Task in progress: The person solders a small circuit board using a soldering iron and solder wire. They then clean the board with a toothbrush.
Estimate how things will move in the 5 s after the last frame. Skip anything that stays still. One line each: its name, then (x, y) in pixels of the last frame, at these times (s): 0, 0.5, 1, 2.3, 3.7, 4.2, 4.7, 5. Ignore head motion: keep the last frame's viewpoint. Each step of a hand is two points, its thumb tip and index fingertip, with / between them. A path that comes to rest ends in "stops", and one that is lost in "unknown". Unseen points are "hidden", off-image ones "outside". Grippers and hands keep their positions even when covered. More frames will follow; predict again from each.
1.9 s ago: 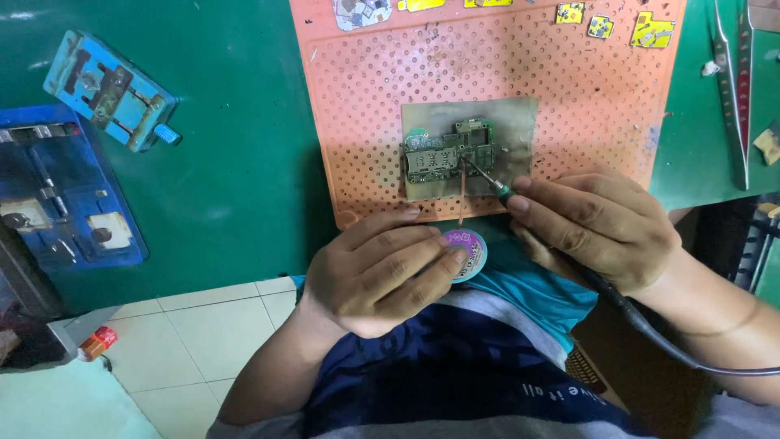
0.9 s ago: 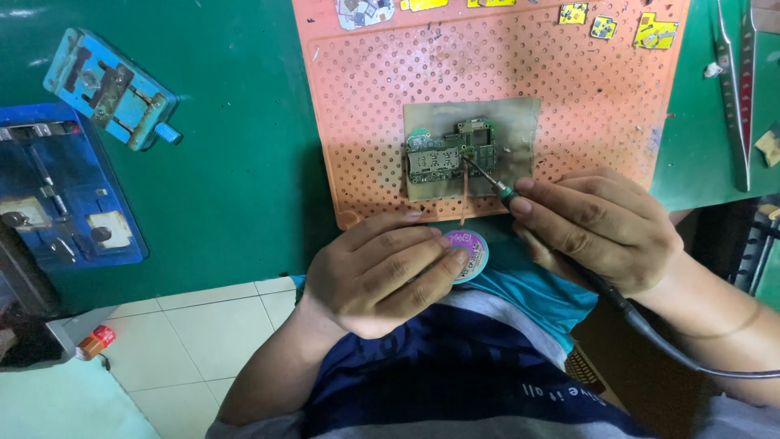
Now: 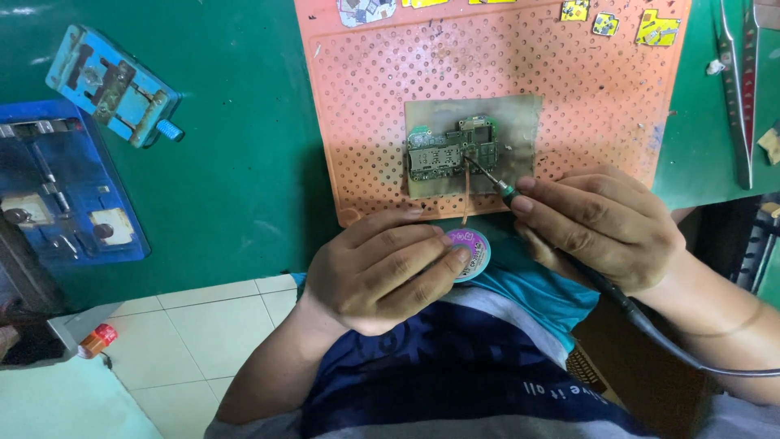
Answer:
right hand: (517, 225)/(513, 211) (521, 223)/(517, 209) (525, 221)/(521, 204) (529, 221)/(529, 203) stops

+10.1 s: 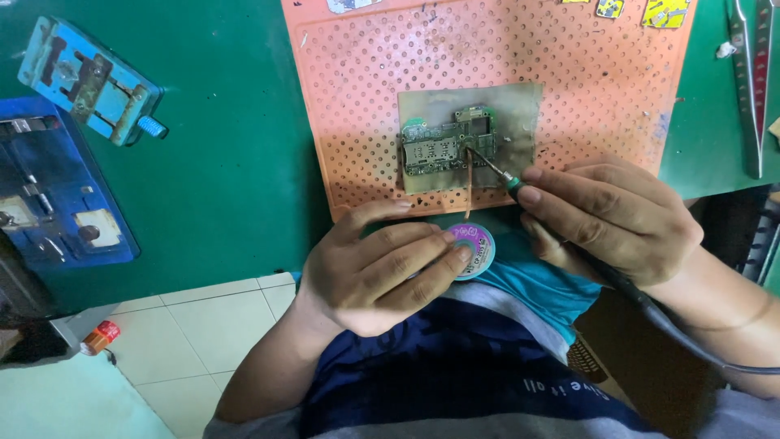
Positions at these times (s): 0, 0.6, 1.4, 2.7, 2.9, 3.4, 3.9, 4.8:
green-handled soldering iron: (514, 185) (519, 187) (521, 182) (525, 178) (525, 180) (528, 177) (531, 178) (535, 179)
round spool of copper solder wick: (468, 251) (470, 252) (472, 247) (477, 240) (477, 242) (479, 239) (482, 240) (484, 243)
left hand: (469, 261)/(463, 260) (470, 262)/(467, 260) (467, 257)/(467, 257) (471, 255)/(470, 249) (469, 256)/(470, 250) (469, 253)/(471, 249) stops
right hand: (525, 219)/(523, 202) (530, 221)/(528, 204) (532, 214)/(529, 199) (535, 212)/(535, 192) (536, 214)/(535, 194) (538, 207)/(535, 192) (540, 213)/(541, 191) (544, 212)/(545, 193)

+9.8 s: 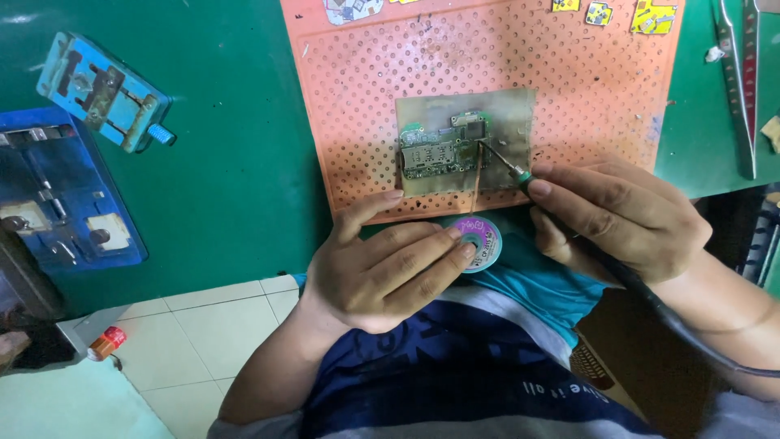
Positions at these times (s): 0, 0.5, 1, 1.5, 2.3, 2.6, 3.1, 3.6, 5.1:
green-handled soldering iron: (525, 180) (520, 181) (521, 179) (527, 177) (523, 191) (523, 185) (523, 189) (523, 190) (528, 121)
round spool of copper solder wick: (473, 244) (471, 244) (471, 243) (474, 241) (477, 257) (476, 250) (476, 254) (476, 256) (410, 263)
left hand: (462, 258)/(470, 252) (461, 261)/(463, 254) (464, 259)/(465, 252) (459, 259)/(468, 253) (466, 268)/(468, 267) (466, 258)/(470, 261) (463, 263)/(469, 263) (468, 265)/(468, 266) (398, 276)/(396, 273)
right hand: (532, 212)/(534, 195) (530, 221)/(527, 195) (528, 216)/(530, 193) (535, 212)/(534, 192) (532, 221)/(531, 205) (531, 213)/(532, 195) (532, 217)/(533, 199) (531, 221)/(530, 201) (472, 192)/(492, 144)

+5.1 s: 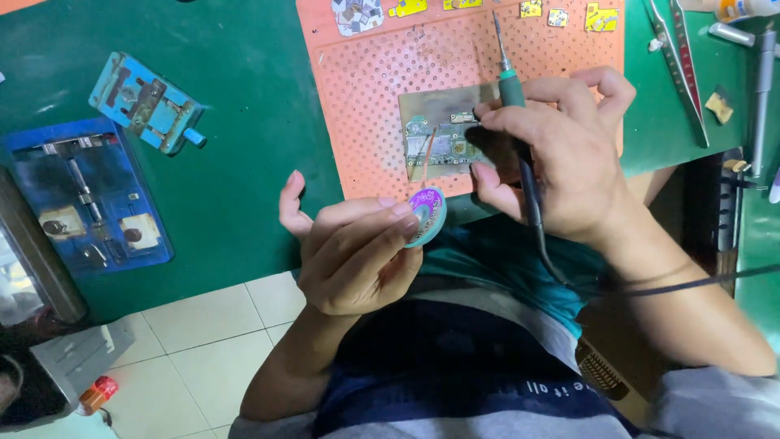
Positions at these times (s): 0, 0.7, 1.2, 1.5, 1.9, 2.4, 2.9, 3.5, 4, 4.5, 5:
green-handled soldering iron: (512, 95) (548, 87) (541, 102) (606, 115) (536, 167) (521, 158) (516, 155) stops
round spool of copper solder wick: (424, 217) (429, 212) (444, 206) (466, 209) stops
small green circuit board: (445, 141) (475, 132) (481, 120) stops
left hand: (414, 232)/(413, 225) (423, 228)/(425, 220) (437, 219)/(437, 215) (456, 208)/(455, 224) (463, 211)/(462, 223) stops
right hand: (471, 163)/(484, 118) (448, 176)/(515, 118) (476, 156)/(518, 129) (562, 169)/(573, 136) (549, 212)/(550, 173) (527, 176)/(531, 166) (524, 178)/(527, 162) (525, 175)/(524, 161) (520, 175)/(522, 162) stops

